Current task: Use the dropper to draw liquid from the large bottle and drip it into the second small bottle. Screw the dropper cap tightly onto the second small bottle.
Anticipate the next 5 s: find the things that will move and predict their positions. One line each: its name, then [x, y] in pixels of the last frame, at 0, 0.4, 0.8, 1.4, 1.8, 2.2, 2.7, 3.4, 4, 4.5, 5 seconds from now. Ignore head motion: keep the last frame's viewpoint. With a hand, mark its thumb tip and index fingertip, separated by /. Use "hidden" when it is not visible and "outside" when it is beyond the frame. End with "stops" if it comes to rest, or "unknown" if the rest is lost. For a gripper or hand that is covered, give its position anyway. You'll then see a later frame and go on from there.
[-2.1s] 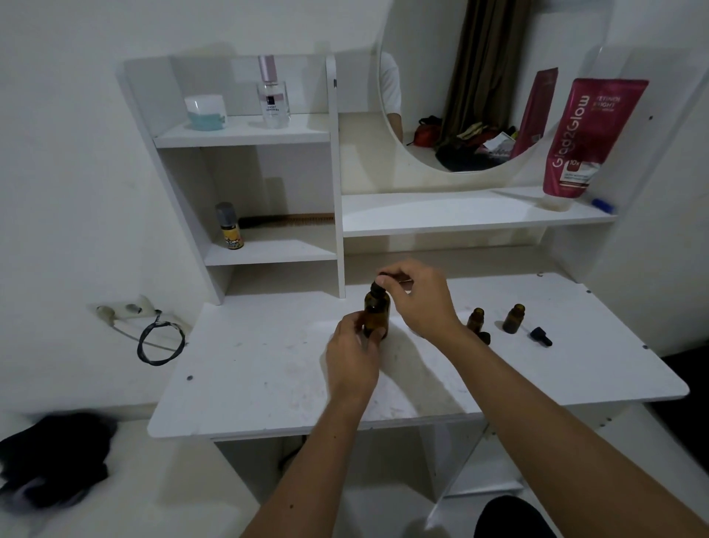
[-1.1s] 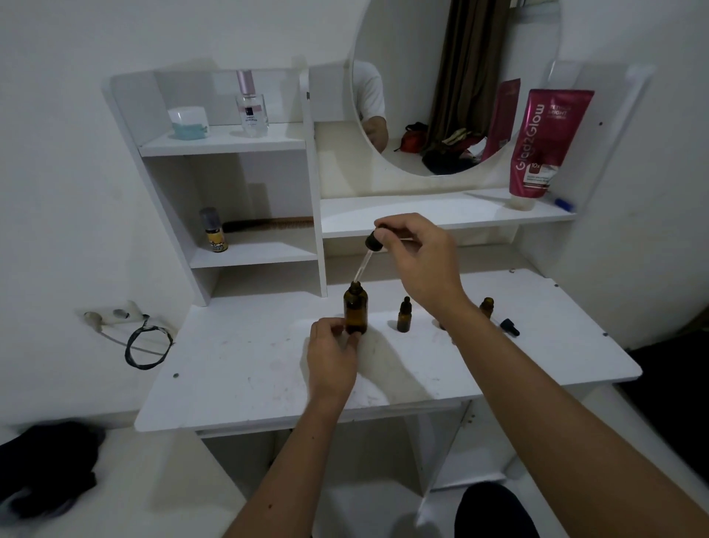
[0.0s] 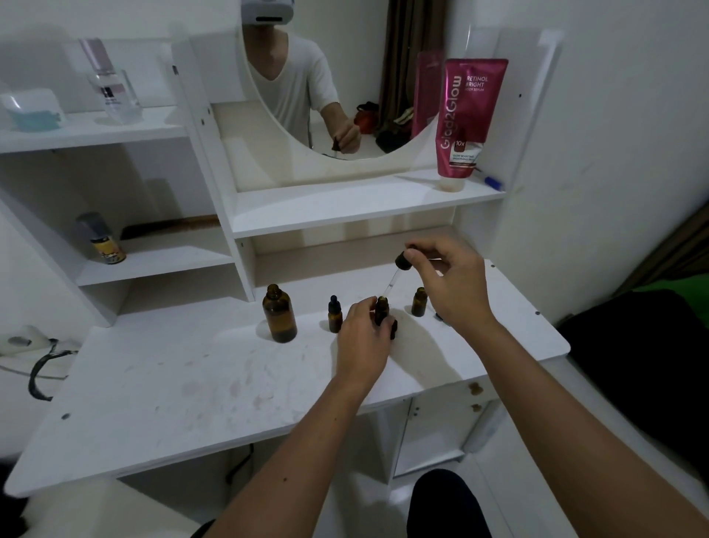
large black-capped glass dropper: [403, 262] [387, 284] [387, 284] [390, 273] [397, 253] [336, 253] [283, 246] [275, 283] stops
left hand: [388, 314]/[379, 298] [384, 311]/[383, 301] [383, 310]/[383, 302] [383, 309]/[381, 300] [379, 318]/[367, 301] [322, 342]/[318, 338] [295, 322]/[268, 307] [294, 321]/[270, 309] [295, 327]/[249, 309] [333, 345]/[304, 330] [368, 329]/[358, 309]
right hand: [412, 253]/[410, 247] [394, 275]/[391, 277] [393, 275]/[388, 275] [397, 265]/[392, 259] [406, 244]/[403, 233] [344, 245]/[341, 233] [288, 237]/[286, 228] [273, 284]/[272, 267] [346, 292]/[346, 280] [401, 321]/[403, 312] [397, 327]/[401, 329]

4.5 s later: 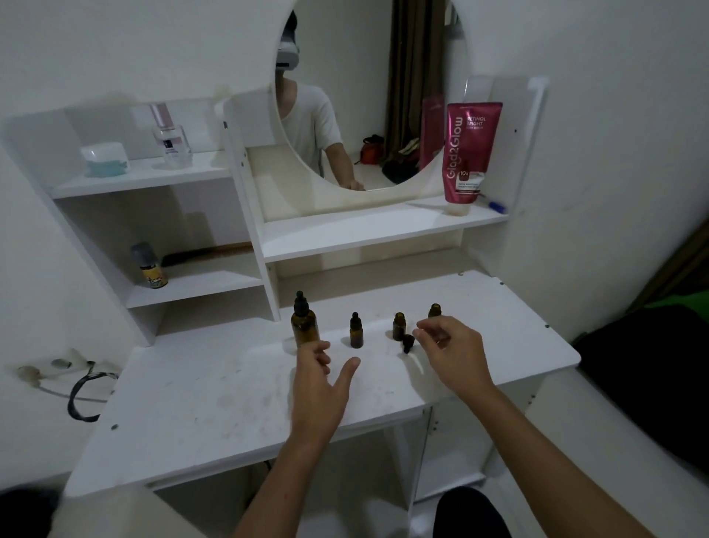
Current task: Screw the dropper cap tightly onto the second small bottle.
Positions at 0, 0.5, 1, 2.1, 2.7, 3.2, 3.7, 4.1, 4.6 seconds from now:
small black dropper cap: [408, 343] [411, 337] [426, 309] [400, 312] [399, 312] [403, 314] [401, 312] stops
left hand: [356, 357]/[329, 344] [387, 343]/[378, 325] [399, 330]/[389, 316] [396, 331]/[394, 318] [395, 330]/[396, 323] [395, 332]/[399, 324] [393, 339]/[393, 325] [396, 336]/[381, 317] [323, 352]/[308, 350]
right hand: [418, 335]/[419, 326] [414, 341]/[418, 343] [438, 314]/[435, 301] [409, 309]/[398, 299] [400, 315]/[396, 299] [406, 312]/[399, 309] [398, 313]/[400, 312] [405, 318]/[406, 302] [328, 305]/[328, 293]

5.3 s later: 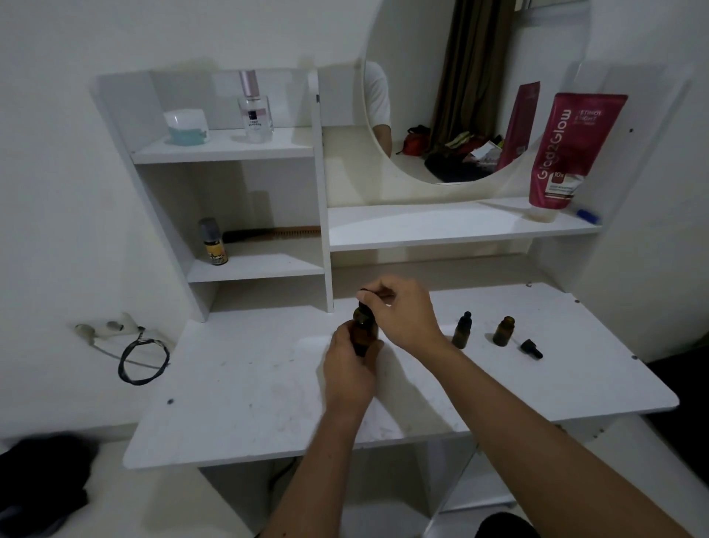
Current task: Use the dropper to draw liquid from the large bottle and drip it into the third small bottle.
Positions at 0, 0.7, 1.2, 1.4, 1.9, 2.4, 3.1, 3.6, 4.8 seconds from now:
large black-capped glass dropper: [366, 303] [379, 258] [534, 273] [556, 281] [539, 288] [525, 307] [535, 300] [529, 293] [378, 266]
left hand: [373, 338]/[358, 324] [385, 337]/[355, 321] [431, 360]/[423, 349] [506, 368]/[504, 349] [513, 341]/[488, 309] [508, 332]/[510, 325] [507, 333]/[504, 319] [505, 368]/[492, 336] [375, 338]/[355, 325]
right hand: [363, 293]/[362, 295] [385, 246]/[381, 239] [543, 267]/[543, 254] [567, 275]/[566, 265] [548, 282]/[547, 273] [533, 300]/[528, 301] [544, 293]/[539, 286] [542, 287]/[539, 276] [387, 258]/[384, 247]

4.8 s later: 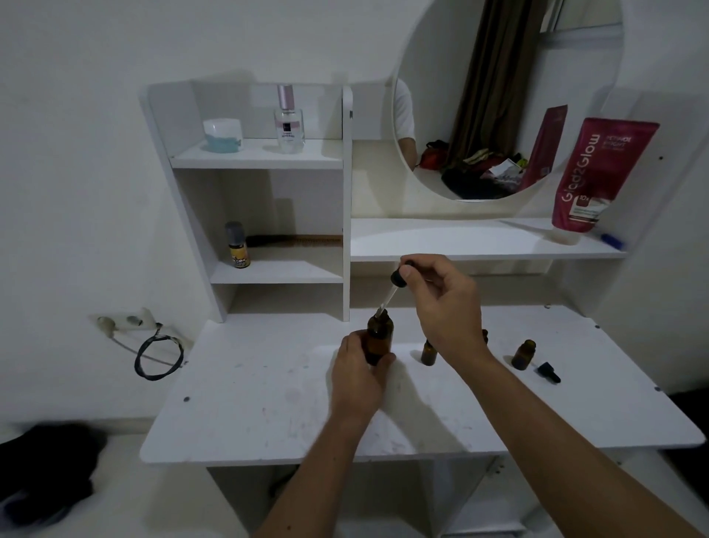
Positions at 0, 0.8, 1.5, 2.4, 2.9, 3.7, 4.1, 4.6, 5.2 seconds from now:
large black-capped glass dropper: [399, 278] [388, 291] [383, 312] [520, 292] [590, 310] [544, 328] [543, 329] [556, 313] [513, 306]
left hand: [389, 350]/[370, 336] [389, 349]/[369, 334] [388, 348]/[370, 332] [399, 369]/[363, 343] [534, 387]/[506, 351] [523, 352]/[521, 345] [525, 351]/[523, 344] [528, 359]/[512, 339] [470, 391]/[456, 362]
right hand: [409, 272]/[406, 261] [391, 285]/[388, 276] [385, 306]/[384, 306] [533, 286]/[531, 274] [602, 305]/[598, 296] [550, 321]/[548, 325] [549, 323]/[547, 324] [565, 308]/[561, 299] [524, 299]/[523, 289]

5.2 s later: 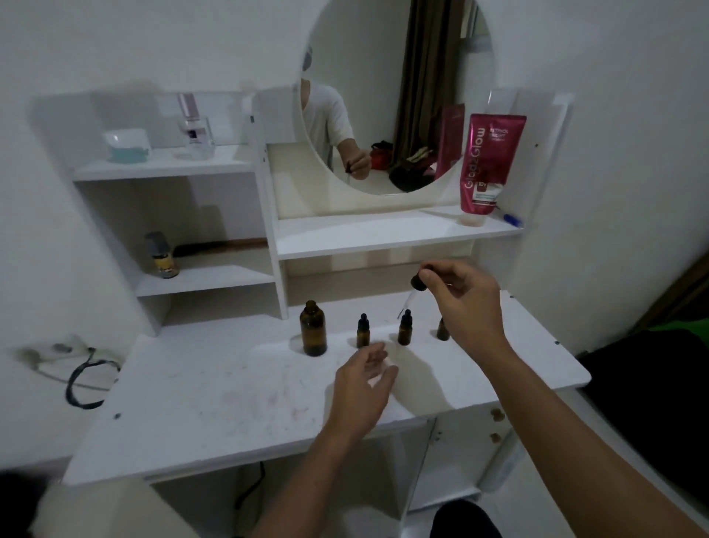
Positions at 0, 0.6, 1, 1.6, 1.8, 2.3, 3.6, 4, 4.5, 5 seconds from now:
large black-capped glass dropper: [419, 283] [333, 263] [319, 280] [315, 304] [315, 306] [320, 269] [469, 287] [453, 299] stops
left hand: [396, 366]/[384, 342] [328, 345]/[303, 322] [319, 342]/[306, 327] [319, 339]/[305, 326] [318, 340]/[305, 326] [320, 344]/[302, 327] [453, 338]/[438, 316] [446, 327]/[444, 318] stops
right hand: [426, 276]/[426, 267] [337, 256]/[334, 246] [318, 272]/[316, 265] [313, 295]/[311, 295] [311, 295]/[310, 294] [321, 261]/[319, 255] [481, 280]/[479, 274] [462, 291]/[461, 285] [459, 292]/[455, 294] [462, 295]/[459, 294]

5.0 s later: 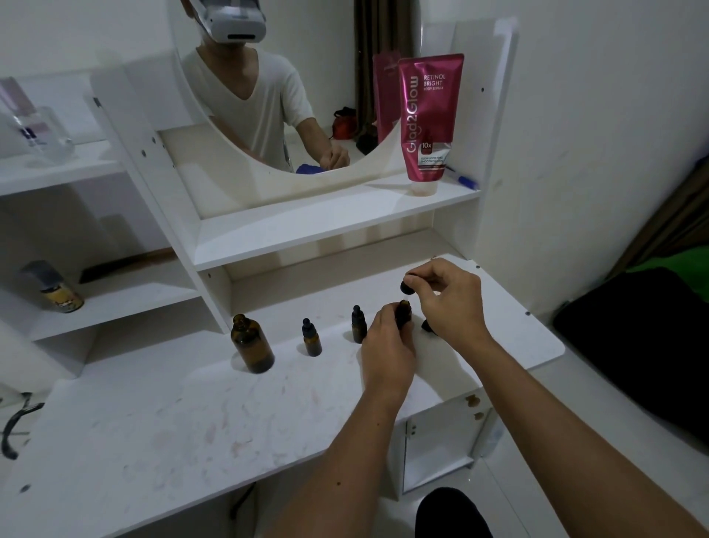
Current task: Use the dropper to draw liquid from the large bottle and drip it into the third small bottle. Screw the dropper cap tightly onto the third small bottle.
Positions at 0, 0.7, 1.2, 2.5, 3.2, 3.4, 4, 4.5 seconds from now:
large black-capped glass dropper: [408, 287] [407, 261] [278, 279] [236, 319] stops
left hand: [404, 317]/[404, 306] [398, 343]/[385, 317] [251, 377]/[231, 362] [254, 362]/[241, 346] [264, 400]/[236, 367] [267, 406]/[239, 374] [254, 374]/[220, 351] [378, 361]/[358, 332]
right hand: [414, 281]/[410, 281] [411, 255]/[409, 247] [277, 270]/[276, 261] [234, 316]/[239, 292] [285, 413]/[296, 367] [286, 412]/[296, 368] [244, 346]/[248, 313] [417, 335]/[424, 313]

